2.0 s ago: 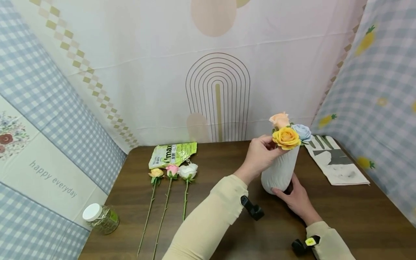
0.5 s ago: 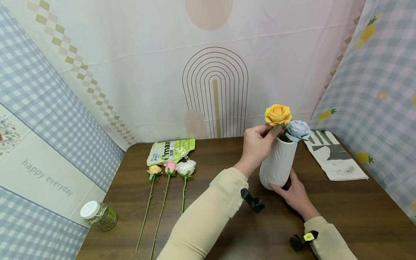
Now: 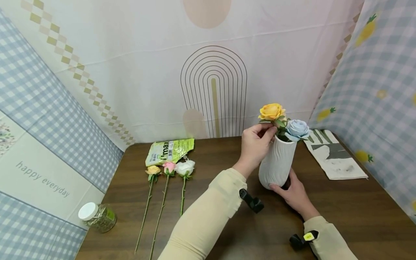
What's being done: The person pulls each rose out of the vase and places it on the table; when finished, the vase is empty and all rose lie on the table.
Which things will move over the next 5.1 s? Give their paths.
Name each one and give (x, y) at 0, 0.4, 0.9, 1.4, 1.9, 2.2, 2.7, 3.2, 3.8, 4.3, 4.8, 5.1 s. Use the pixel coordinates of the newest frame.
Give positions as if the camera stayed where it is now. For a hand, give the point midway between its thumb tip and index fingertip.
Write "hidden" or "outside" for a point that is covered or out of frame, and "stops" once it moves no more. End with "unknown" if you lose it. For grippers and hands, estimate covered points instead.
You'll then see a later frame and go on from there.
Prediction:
yellow rose: (272, 112) (267, 110) (264, 108) (265, 100) (239, 97) (208, 98) (163, 116) (176, 143) (201, 165) stops
left hand: (278, 127) (276, 125) (274, 121) (274, 115) (256, 109) (228, 106) (180, 127) (185, 156) (202, 179) stops

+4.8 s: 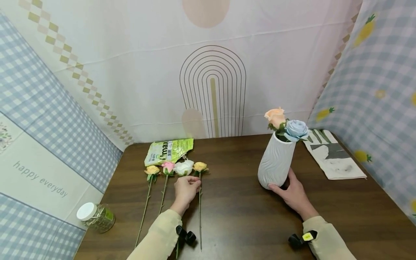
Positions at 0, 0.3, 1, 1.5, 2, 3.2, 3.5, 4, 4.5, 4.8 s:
peach rose: (275, 117) (275, 117) (275, 117) (275, 117) (275, 117) (269, 106) (266, 109) stops
left hand: (202, 180) (201, 180) (201, 180) (224, 163) (273, 131) (278, 115) (278, 123) (280, 128) stops

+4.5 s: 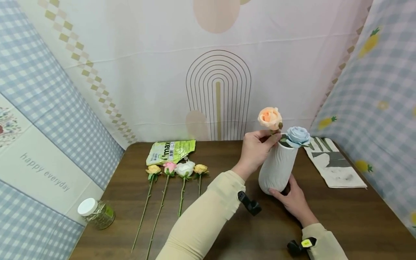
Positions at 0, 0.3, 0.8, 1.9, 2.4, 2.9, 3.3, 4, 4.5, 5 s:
peach rose: (270, 118) (270, 116) (268, 115) (267, 112) (265, 109) (251, 110) (235, 102) (163, 118) (148, 149) (170, 149)
left hand: (282, 135) (282, 136) (281, 131) (280, 129) (280, 127) (273, 125) (261, 115) (190, 120) (172, 155) (186, 163)

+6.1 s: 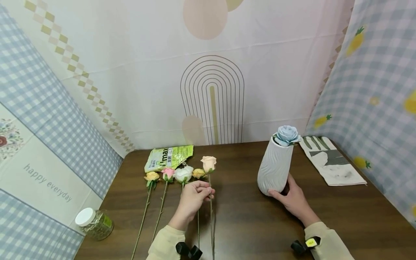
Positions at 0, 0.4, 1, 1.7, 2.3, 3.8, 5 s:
peach rose: (209, 163) (217, 171) (214, 175) (213, 175) (212, 176) hidden (217, 175)
left hand: (213, 187) (216, 192) (216, 195) (216, 195) (216, 196) (288, 138) (297, 135)

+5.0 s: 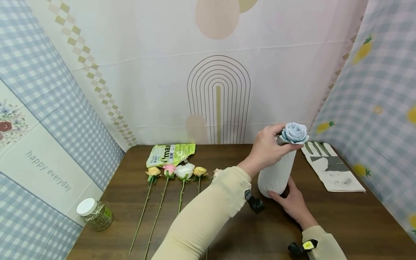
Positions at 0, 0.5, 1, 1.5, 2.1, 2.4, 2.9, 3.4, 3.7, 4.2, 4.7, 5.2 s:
light blue rose: (295, 132) (290, 138) (278, 126) (270, 121) (266, 116) (258, 110) (235, 103) (201, 122) (185, 131) (174, 143) (202, 143) (230, 158)
left hand: (300, 137) (293, 139) (285, 138) (282, 136) (277, 133) (272, 127) (255, 117) (224, 124) (209, 132) (195, 148) (209, 158) (230, 173)

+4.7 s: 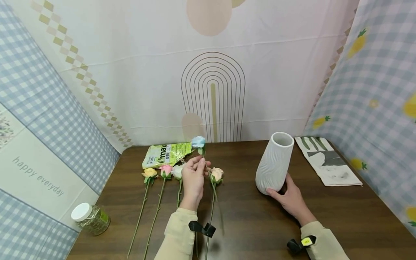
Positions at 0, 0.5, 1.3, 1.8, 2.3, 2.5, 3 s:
light blue rose: (198, 142) (227, 156) (231, 172) stops
left hand: (205, 157) (228, 172) (235, 186) (234, 186) (234, 186) (234, 186) (232, 183)

